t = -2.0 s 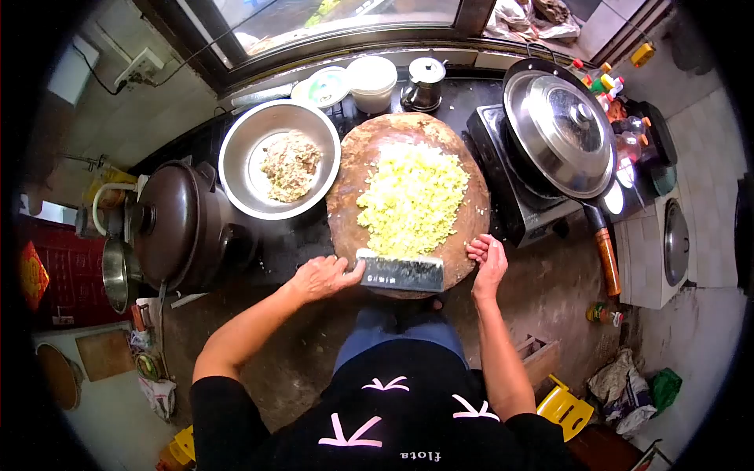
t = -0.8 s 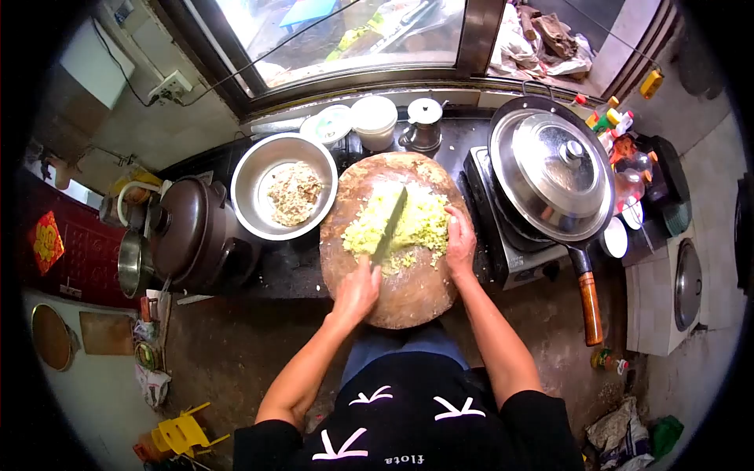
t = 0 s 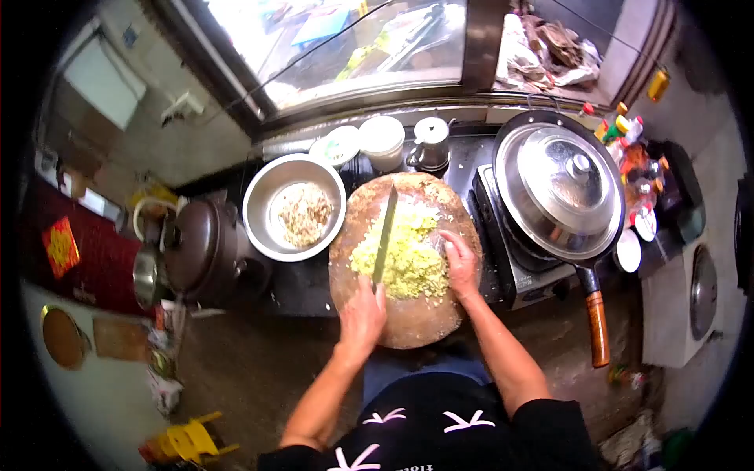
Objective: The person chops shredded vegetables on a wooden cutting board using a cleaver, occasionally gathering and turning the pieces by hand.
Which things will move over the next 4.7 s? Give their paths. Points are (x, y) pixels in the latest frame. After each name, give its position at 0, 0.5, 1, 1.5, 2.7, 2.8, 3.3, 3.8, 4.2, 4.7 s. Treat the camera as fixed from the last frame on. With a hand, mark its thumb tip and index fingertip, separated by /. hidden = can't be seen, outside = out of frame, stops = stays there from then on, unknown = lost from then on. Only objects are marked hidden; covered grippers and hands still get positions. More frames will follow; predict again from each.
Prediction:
dark steel cleaver: (385, 234) (407, 249) (381, 202) (404, 214) (416, 257) (410, 255) (334, 295) (348, 278) (362, 239) (393, 262)
pile of chopped pale green vegetables: (403, 253) (403, 253) (403, 253) (410, 256) (409, 272) (408, 270) (395, 268) (389, 270) (386, 254) (396, 259)
left hand: (382, 286)/(369, 285) (392, 294)/(378, 293) (362, 241)/(353, 237) (367, 230)/(362, 223) (373, 233)/(377, 230) (361, 241)/(359, 236) (331, 329)/(329, 335) (352, 306)/(353, 313) (362, 277)/(355, 282) (384, 315)/(381, 295)
right hand: (448, 245)/(441, 235) (467, 238)/(462, 230) (470, 233)/(464, 225) (489, 248)/(484, 239) (490, 274)/(487, 264) (472, 271)/(475, 258) (438, 267)/(436, 253) (427, 263)/(429, 246) (404, 240)/(410, 224) (425, 248)/(424, 231)

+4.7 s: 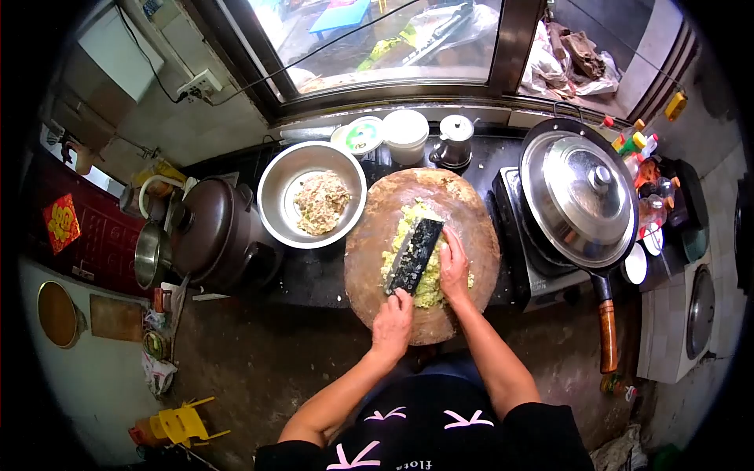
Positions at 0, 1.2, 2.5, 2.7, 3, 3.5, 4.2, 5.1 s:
dark steel cleaver: (413, 257) (410, 232) (409, 224) (415, 224) (422, 223) (427, 232) (454, 245) (455, 245)
left hand: (400, 310)/(399, 289) (408, 285)/(395, 280) (405, 267)/(392, 263) (409, 262)/(398, 254) (416, 265)/(406, 259) (420, 272)/(411, 266) (434, 286)/(426, 279) (437, 286)/(428, 277)
right hand: (446, 245)/(446, 228) (461, 253)/(457, 239) (476, 258)/(471, 245) (478, 259)/(472, 248) (482, 260)/(476, 251) (486, 262)/(480, 252) (491, 268)/(485, 257) (491, 265)/(486, 255)

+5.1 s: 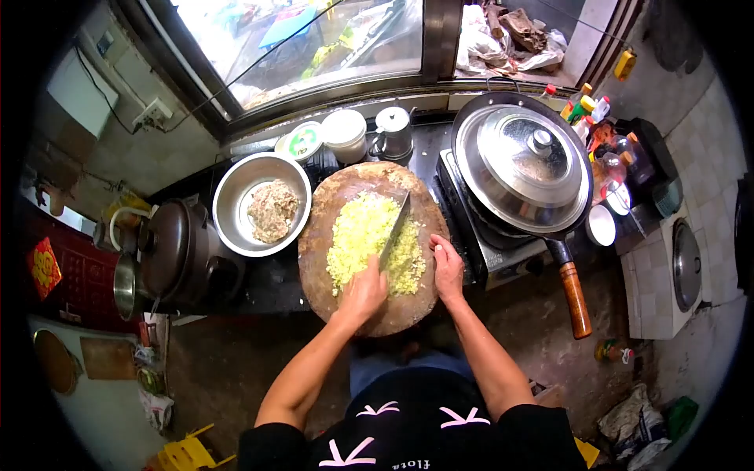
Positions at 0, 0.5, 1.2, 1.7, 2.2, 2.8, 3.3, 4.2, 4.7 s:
dark steel cleaver: (396, 231) (404, 241) (410, 235) (400, 235) (410, 301) (376, 242) (364, 240) (379, 231) (399, 284)
pile of chopped pale green vegetables: (373, 243) (373, 243) (373, 243) (373, 243) (373, 243) (361, 230) (361, 238) stops
left hand: (384, 273)/(374, 266) (387, 285)/(379, 280) (389, 283)/(381, 278) (381, 282)/(375, 277) (369, 338)/(380, 321) (353, 280)/(343, 276) (352, 280)/(343, 278) (369, 274)/(358, 273) (376, 326)/(374, 304)
right hand: (439, 247)/(434, 238) (438, 246)/(433, 235) (441, 244)/(437, 235) (441, 243)/(437, 234) (471, 249)/(463, 238) (451, 247)/(443, 238) (424, 212)/(423, 202) (431, 236)/(426, 229) (462, 235)/(457, 229)

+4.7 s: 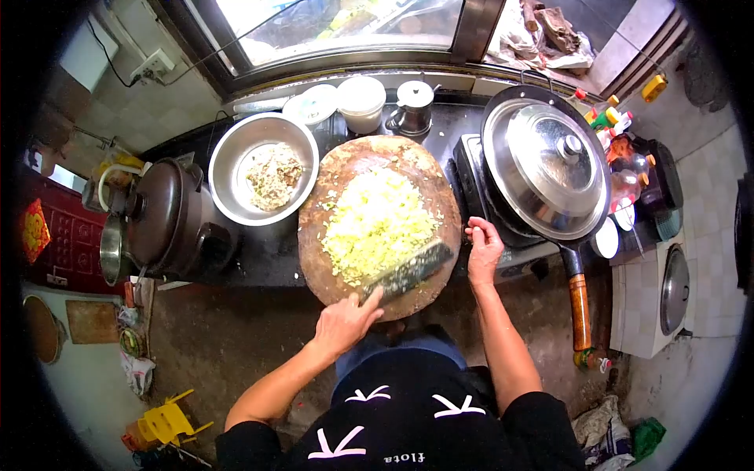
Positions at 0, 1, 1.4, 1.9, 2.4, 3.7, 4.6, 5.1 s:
dark steel cleaver: (408, 272) (413, 258) (381, 217) (365, 212) (385, 227) (349, 248) (349, 290) (364, 231)
pile of chopped pale green vegetables: (377, 224) (375, 223) (360, 217) (370, 222) (370, 222) (370, 222) (370, 222) (381, 210)
left hand: (379, 314)/(380, 290) (386, 293)/(392, 273) (356, 250)/(364, 247) (360, 264)/(349, 256) (378, 264)/(369, 256) (311, 263)/(297, 248) (266, 295)/(281, 270) (301, 251)/(301, 233)
right hand: (477, 227)/(471, 220) (475, 235)/(469, 230) (465, 241)/(460, 236) (437, 246)/(430, 241) (391, 274)/(383, 273) (391, 290)/(393, 280) (407, 324)/(379, 306) (397, 276)/(398, 248)

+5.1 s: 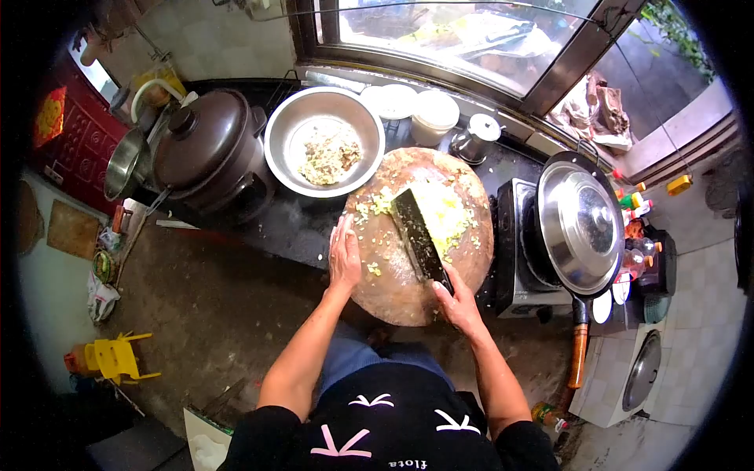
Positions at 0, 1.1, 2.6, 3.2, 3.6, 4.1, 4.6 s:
dark steel cleaver: (416, 234) (418, 228) (415, 239) (391, 257) (388, 261) (380, 268) (398, 253)
pile of chopped pale green vegetables: (434, 220) (418, 229) stops
left hand: (349, 234)/(349, 217) (360, 239)/(353, 220) (346, 243)/(354, 223) (341, 248)/(351, 230) (343, 250)/(349, 230) (341, 251)/(338, 228) (344, 250)/(342, 228)
right hand: (435, 285)/(442, 260) (431, 288)/(440, 262) (430, 297)/(438, 274) (417, 314)/(420, 289) (413, 321)/(417, 296) (410, 325)/(411, 301) (420, 318)/(424, 293)

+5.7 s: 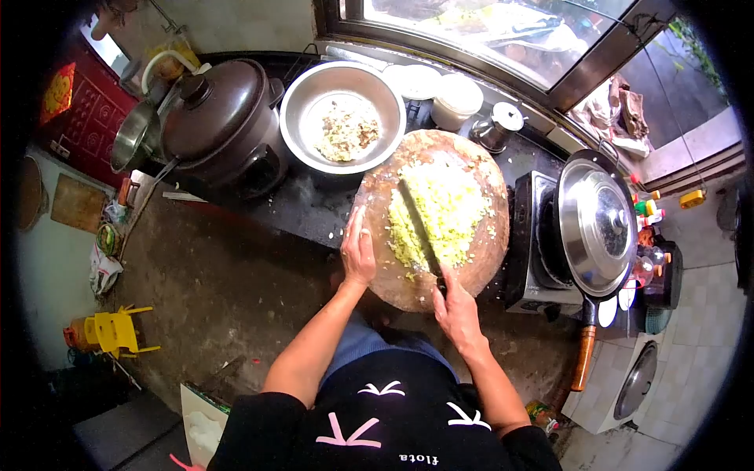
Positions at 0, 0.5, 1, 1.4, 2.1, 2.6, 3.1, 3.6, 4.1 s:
dark steel cleaver: (418, 226) (414, 212) (403, 228) (414, 218) (407, 217) (424, 207) (419, 207) (417, 208) (412, 234)
right hand: (434, 291)/(441, 265) (429, 275)/(436, 252) (428, 289)/(434, 266) (431, 275)/(437, 253) (428, 273)/(435, 251) (440, 262)/(447, 242) (440, 261)/(445, 239) (436, 263)/(443, 241) (446, 290)/(446, 264)

